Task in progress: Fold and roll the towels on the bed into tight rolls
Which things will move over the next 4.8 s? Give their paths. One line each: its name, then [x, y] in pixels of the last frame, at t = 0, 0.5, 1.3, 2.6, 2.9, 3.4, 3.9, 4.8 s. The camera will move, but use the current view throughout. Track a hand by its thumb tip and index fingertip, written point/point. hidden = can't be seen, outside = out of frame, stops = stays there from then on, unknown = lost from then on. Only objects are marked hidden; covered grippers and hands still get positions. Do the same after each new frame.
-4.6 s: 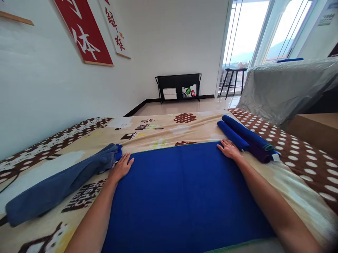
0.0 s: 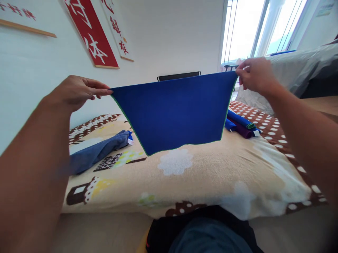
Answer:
blue towel with green trim: [178, 114] [177, 117] [178, 118] [178, 118] [178, 114] [180, 124] [183, 116] [190, 156]
left hand: [112, 95]/[109, 91] [111, 97]/[110, 94] [114, 100]/[112, 97] [115, 101]/[112, 99] [107, 90]/[105, 91] [119, 95]/[116, 98] [133, 123]/[131, 121] [157, 173]/[158, 172]
right hand: [234, 72]/[235, 77] [233, 75]/[235, 79] [233, 77]/[234, 81] [231, 78]/[234, 82] [236, 68]/[239, 75] [232, 77]/[232, 82] [234, 106]/[234, 109] [225, 160]/[225, 165]

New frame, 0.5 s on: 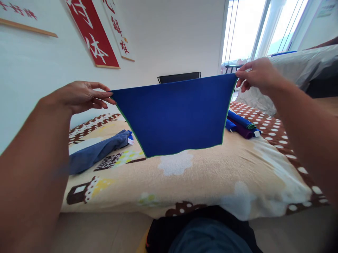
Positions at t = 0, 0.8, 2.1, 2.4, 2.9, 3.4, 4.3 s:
blue towel with green trim: [177, 117] [178, 118] [179, 118] [179, 114] [181, 124] [183, 116] [190, 156]
left hand: [111, 97]/[111, 94] [115, 100]/[113, 97] [116, 101]/[112, 98] [108, 90]/[106, 90] [119, 94]/[117, 97] [134, 122]/[132, 121] [157, 173]/[159, 172]
right hand: [234, 76]/[236, 79] [233, 77]/[235, 81] [232, 78]/[235, 82] [237, 68]/[240, 75] [233, 77]/[233, 82] [235, 106]/[234, 109] [226, 160]/[225, 165]

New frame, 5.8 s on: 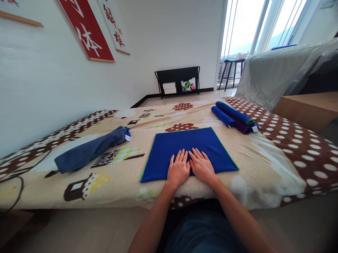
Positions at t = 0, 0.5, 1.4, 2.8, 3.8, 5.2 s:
left hand: [188, 162]/[189, 153] [188, 163]/[188, 153] [155, 173]/[155, 163] [179, 138]/[177, 133] [185, 143]/[186, 137] [160, 181]/[165, 170]

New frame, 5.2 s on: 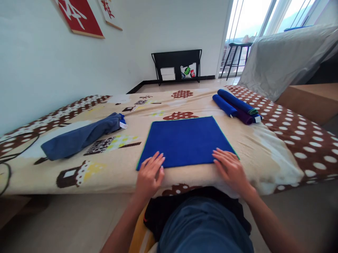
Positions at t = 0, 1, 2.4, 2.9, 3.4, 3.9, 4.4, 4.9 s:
left hand: [157, 171]/[162, 160] [142, 171]/[146, 166] [134, 172]/[137, 169] [140, 164]/[141, 161] [143, 164]/[147, 163] [165, 164]/[168, 161] [179, 168]/[183, 161] [143, 176]/[149, 165]
right hand: [221, 163]/[216, 156] [234, 162]/[229, 157] [241, 158]/[238, 156] [237, 154]/[235, 152] [232, 156]/[227, 155] [211, 157]/[208, 157] [199, 165]/[193, 161] [233, 164]/[225, 155]

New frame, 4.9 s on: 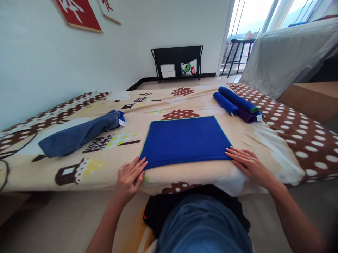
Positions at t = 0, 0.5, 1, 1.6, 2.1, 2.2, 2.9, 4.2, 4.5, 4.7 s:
left hand: [143, 173]/[149, 162] [135, 172]/[138, 168] [136, 162]/[137, 164] [139, 168]/[142, 162] [131, 167]/[135, 165] [131, 168]/[135, 165] [179, 158]/[181, 155] [176, 165]/[181, 156] [155, 170]/[156, 157] [182, 163]/[185, 152]
right hand: [234, 162]/[225, 154] [240, 160]/[235, 157] [235, 151]/[235, 150] [236, 156]/[231, 151] [242, 155]/[237, 154] [244, 156]/[238, 154] [194, 158]/[194, 155] [204, 162]/[196, 155] [223, 161]/[220, 149] [197, 161]/[192, 152]

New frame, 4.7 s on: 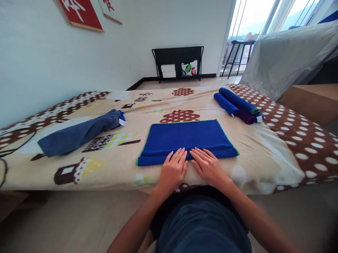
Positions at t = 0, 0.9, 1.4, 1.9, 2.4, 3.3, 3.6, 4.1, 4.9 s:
left hand: [182, 163]/[185, 153] [179, 153]/[182, 143] [170, 149]/[173, 140] [172, 141]/[174, 132] [151, 134]/[154, 129] [136, 163]/[142, 159] [133, 165]/[140, 163] [171, 156]/[178, 146] [161, 156]/[163, 146]
right hand: [197, 161]/[192, 152] [196, 150]/[192, 142] [205, 142]/[203, 135] [190, 138]/[188, 130] [217, 125]/[216, 119] [231, 154]/[226, 151] [234, 155]/[229, 155] [205, 155]/[195, 147] [209, 151]/[207, 143]

